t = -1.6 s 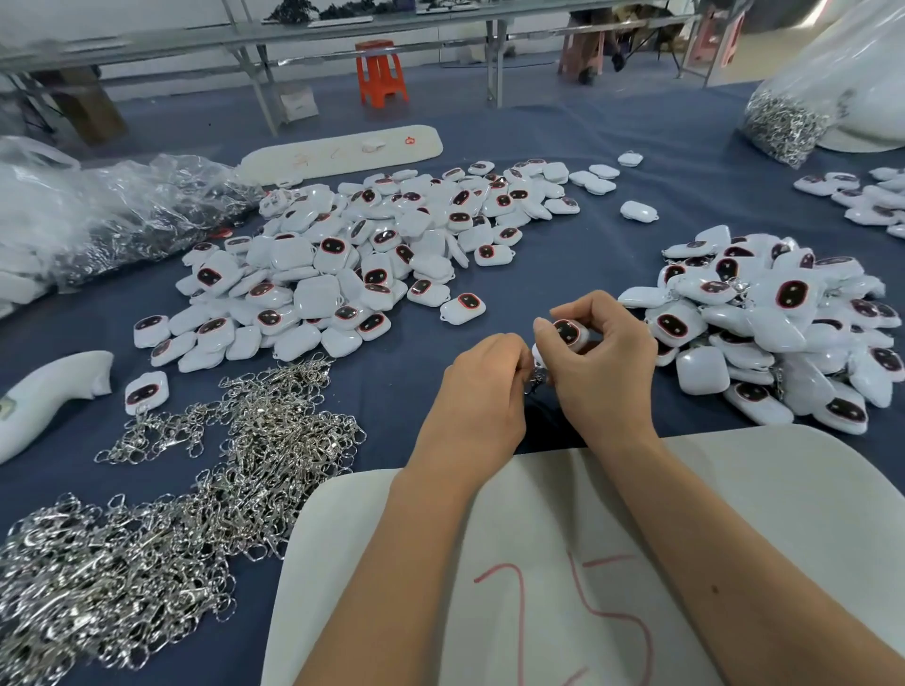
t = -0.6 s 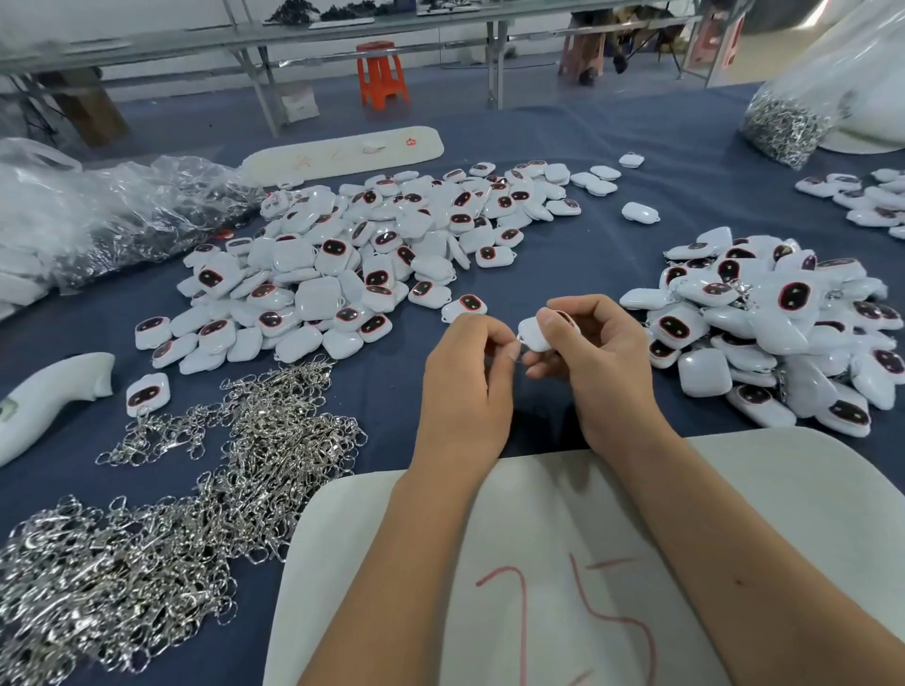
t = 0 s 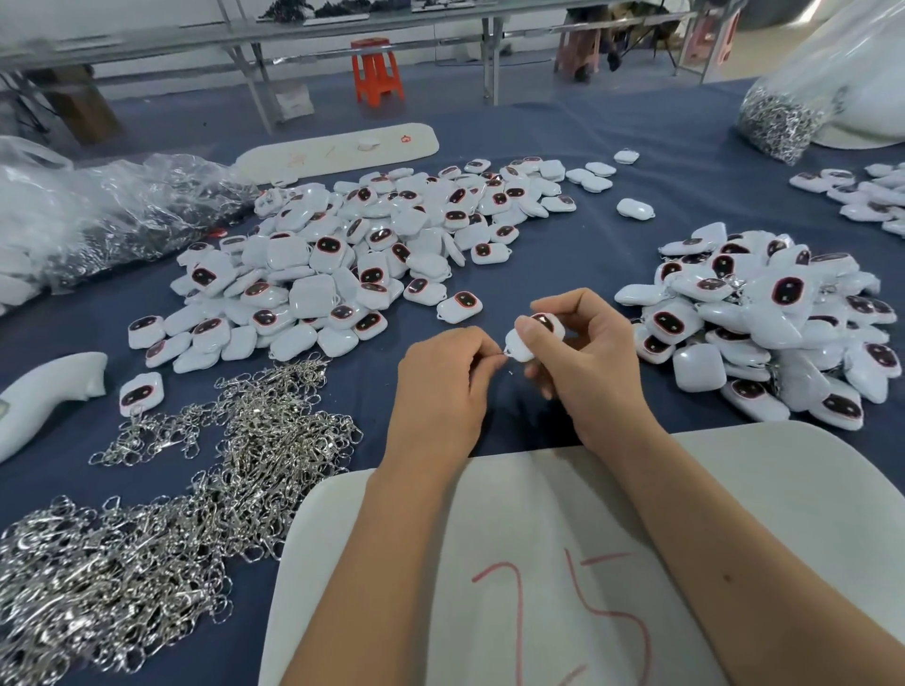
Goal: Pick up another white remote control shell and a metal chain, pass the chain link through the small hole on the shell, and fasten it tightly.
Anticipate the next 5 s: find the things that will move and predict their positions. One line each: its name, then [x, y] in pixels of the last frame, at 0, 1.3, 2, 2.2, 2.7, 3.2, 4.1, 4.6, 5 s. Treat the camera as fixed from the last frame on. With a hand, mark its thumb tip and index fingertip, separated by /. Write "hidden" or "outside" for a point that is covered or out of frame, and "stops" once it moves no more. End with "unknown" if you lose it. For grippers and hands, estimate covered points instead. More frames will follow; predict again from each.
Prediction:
white remote control shell: [533, 337] [511, 336] [507, 320] [503, 324] [518, 321] [519, 331] [530, 313] [519, 319] [579, 299]
metal chain with clasp: [503, 356] [484, 351] [479, 338] [479, 343] [483, 329] [488, 330] [497, 330] [488, 342] [543, 325]
left hand: [494, 352]/[497, 361] [455, 357]/[475, 357] [470, 323]/[479, 323] [467, 327]/[485, 337] [471, 330]/[477, 341] [479, 346]/[484, 360] [492, 341]/[496, 326] [478, 345]/[487, 346] [526, 328]/[533, 323]
right hand: [521, 322]/[536, 318] [490, 347]/[521, 327] [499, 334]/[516, 312] [496, 336]/[513, 318] [511, 323]/[512, 308] [506, 326]/[511, 312] [540, 310]/[532, 294] [530, 311]/[522, 295] [595, 288]/[592, 276]

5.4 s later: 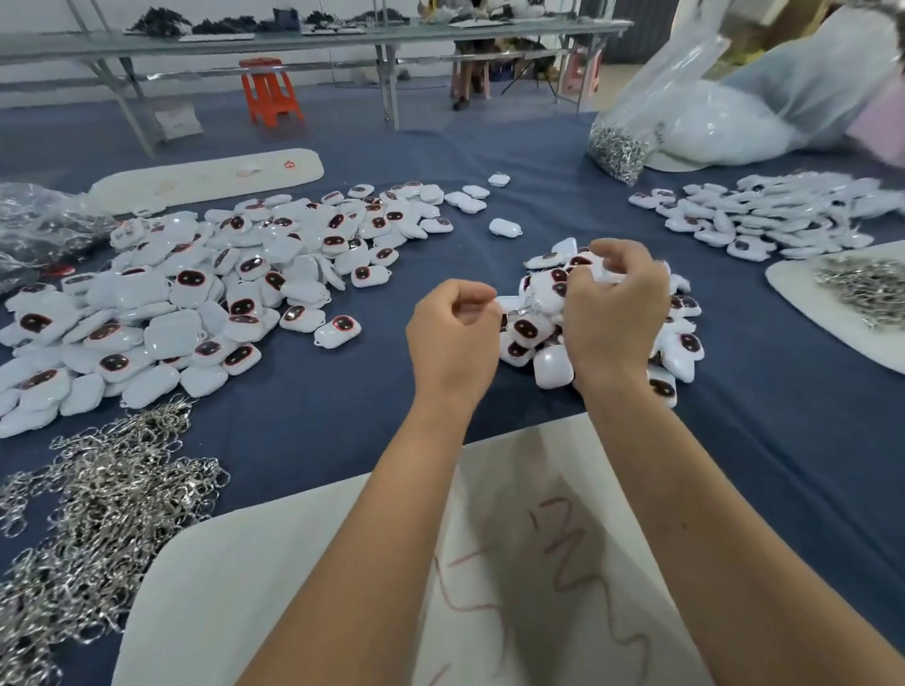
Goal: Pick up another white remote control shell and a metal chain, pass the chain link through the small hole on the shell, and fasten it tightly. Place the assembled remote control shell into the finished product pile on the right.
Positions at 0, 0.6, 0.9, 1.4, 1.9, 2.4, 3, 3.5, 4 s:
white remote control shell: [337, 331] [287, 371] [286, 381] [282, 400] [398, 384] hidden hidden [414, 371] [415, 370]
metal chain with clasp: hidden hidden [206, 471] [229, 411] [351, 383] [359, 365] [370, 373] stops
left hand: [488, 307]/[495, 294] [170, 441]/[194, 426] [207, 481]/[202, 458] [212, 408]/[212, 411] [344, 369]/[340, 368] [350, 365]/[355, 356] [360, 367]/[366, 365] [350, 370]/[363, 376] [350, 369]/[363, 372]
right hand: [589, 271]/[589, 245] [301, 391]/[280, 358] [240, 422]/[235, 418] [247, 417]/[246, 422] [368, 386]/[356, 388] [366, 367]/[357, 372] [380, 358]/[366, 363] stops

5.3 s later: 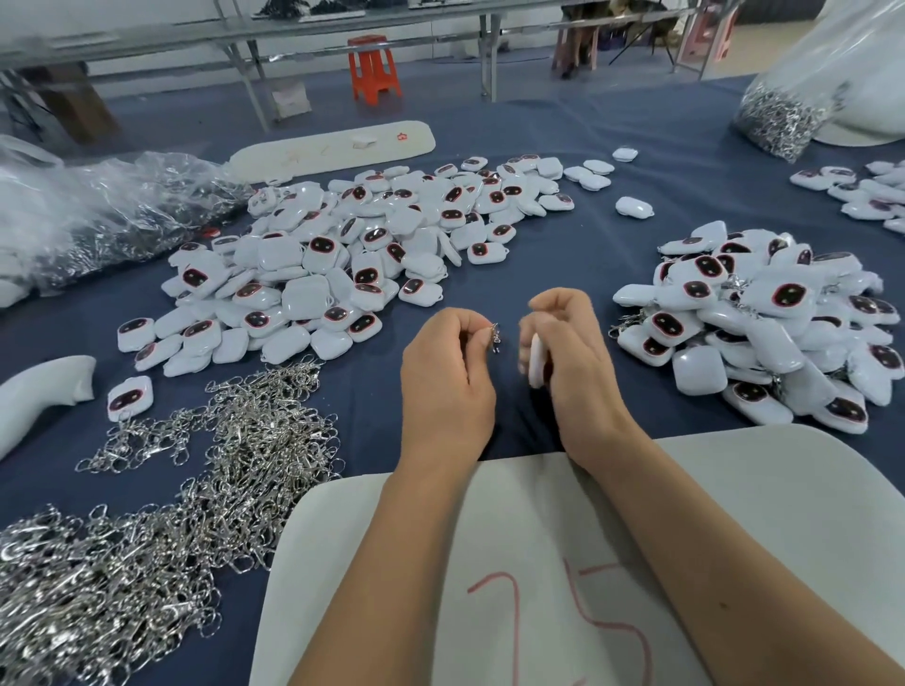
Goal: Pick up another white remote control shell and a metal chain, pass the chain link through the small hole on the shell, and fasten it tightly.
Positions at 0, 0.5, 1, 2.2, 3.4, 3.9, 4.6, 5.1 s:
white remote control shell: [537, 359] [549, 324] [534, 323] [542, 346] [534, 331] [533, 319] [532, 326] [532, 318]
metal chain with clasp: [495, 339] [511, 366] [506, 367] [513, 367] [514, 349] [502, 334] [493, 354] [499, 328]
left hand: [471, 331]/[487, 334] [488, 352]/[503, 364] [485, 350]/[499, 362] [495, 349]/[507, 358] [492, 347]/[503, 354] [488, 330]/[499, 328] [477, 342]/[495, 343] [499, 334]/[507, 340]
right hand: [534, 325]/[530, 316] [547, 301]/[546, 313] [535, 308]/[539, 298] [544, 329]/[523, 338] [540, 290]/[523, 321] [516, 330]/[512, 304] [505, 329]/[508, 326] [518, 327]/[512, 305]

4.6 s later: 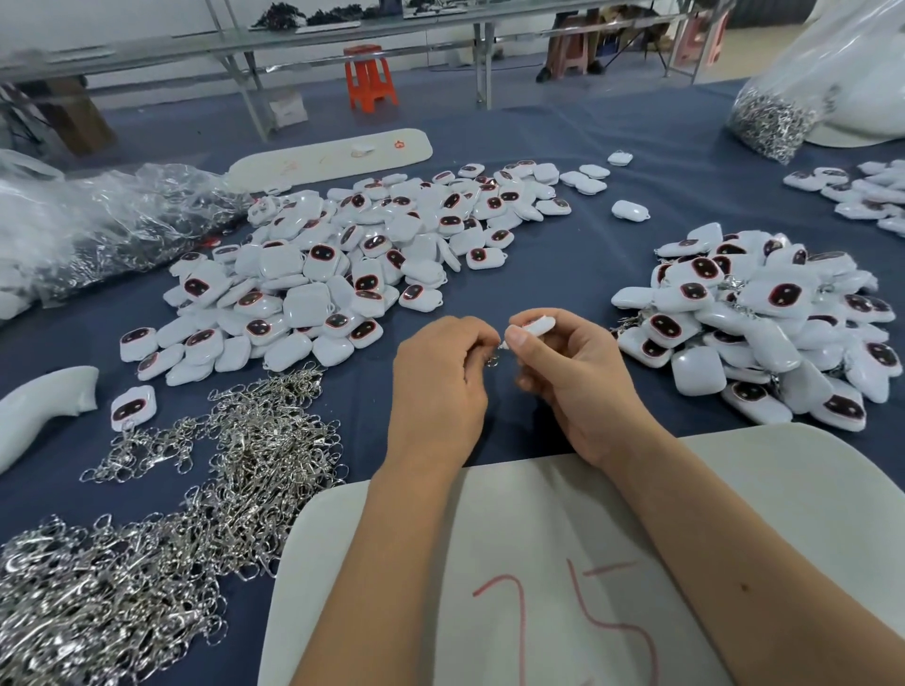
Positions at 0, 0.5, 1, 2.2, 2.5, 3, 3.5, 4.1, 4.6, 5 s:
white remote control shell: [532, 330] [532, 322] [520, 333] [520, 337] [512, 334] [517, 329] [511, 339] [541, 318] [820, 244] hidden
metal chain with clasp: [493, 358] [500, 333] [486, 331] [466, 326] [462, 325] [484, 331] [483, 359] [506, 349] hidden hidden
left hand: [478, 347]/[496, 347] [499, 338]/[507, 345] [482, 342]/[484, 333] [462, 344]/[483, 339] [463, 333]/[442, 321] [481, 340]/[487, 339] [462, 346]/[470, 356] [488, 337]/[490, 335] [632, 286]/[648, 277] [410, 344]/[425, 331]
right hand: [505, 333]/[508, 330] [518, 331]/[512, 309] [504, 344]/[503, 319] [501, 344]/[501, 324] [499, 346]/[495, 318] [508, 336]/[500, 312] [500, 345]/[491, 322] [541, 318]/[538, 296] [760, 269]/[767, 212] [475, 325]/[458, 316]

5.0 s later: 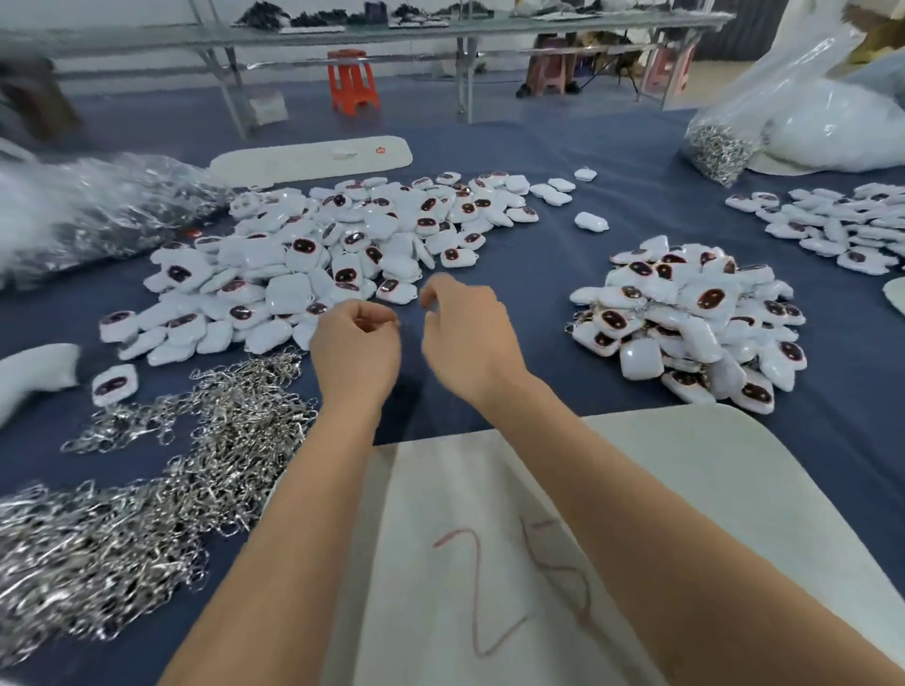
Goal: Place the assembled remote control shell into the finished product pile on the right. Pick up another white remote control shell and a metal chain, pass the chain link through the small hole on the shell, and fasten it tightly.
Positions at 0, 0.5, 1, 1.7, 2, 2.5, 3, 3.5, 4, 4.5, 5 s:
white remote control shell: [115, 383] [115, 383] [108, 375] [207, 358] [249, 350] [307, 366] [482, 327] [501, 341] stops
metal chain with clasp: hidden hidden hidden hidden hidden hidden [439, 336] [456, 343] [457, 343] [454, 344] [460, 351]
white remote control shell: [305, 335] [303, 342] [300, 348] [309, 355] stops
left hand: [387, 330]/[400, 319] [268, 363]/[267, 350] [178, 374]/[136, 362] [142, 386]/[146, 362] [202, 382]/[217, 367] [220, 339]/[232, 321] [429, 338]/[435, 347] [456, 355]/[462, 340] [454, 346]/[454, 349] [451, 357]/[450, 364] [451, 348]/[453, 346]
right hand: [446, 315]/[431, 306] [294, 371]/[278, 319] [291, 359]/[280, 323] [193, 391]/[185, 360] [241, 363]/[238, 339] [251, 392]/[287, 397] [445, 331]/[434, 335] [459, 328]/[465, 354] [472, 342]/[458, 345] [466, 339]/[462, 329] [466, 341]/[459, 346]

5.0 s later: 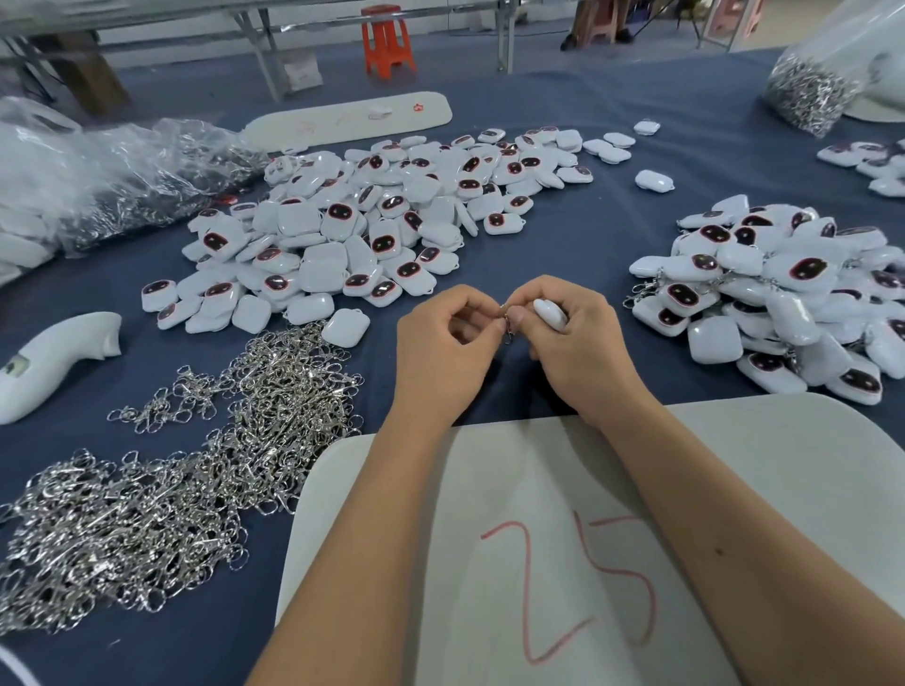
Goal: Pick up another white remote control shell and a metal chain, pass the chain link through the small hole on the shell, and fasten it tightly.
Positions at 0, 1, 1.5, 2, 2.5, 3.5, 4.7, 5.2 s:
white remote control shell: [550, 314] [549, 314] [546, 317] [548, 317] [570, 306] [569, 292] [547, 300] [561, 296]
metal chain with clasp: [508, 325] [507, 315] [500, 328] [504, 312] [515, 304] [523, 333] [525, 332] [527, 312]
left hand: [497, 322]/[500, 320] [491, 318]/[503, 325] [478, 311]/[493, 321] [482, 303]/[498, 311] [496, 293]/[510, 300] [501, 320]/[511, 329] [500, 339]/[513, 334] [519, 321]/[527, 302]
right hand: [514, 314]/[507, 320] [513, 314]/[509, 326] [514, 315]/[510, 326] [522, 298]/[519, 310] [533, 295]/[527, 305] [550, 271]/[555, 263] [540, 290]/[572, 296] [560, 278]/[586, 289]

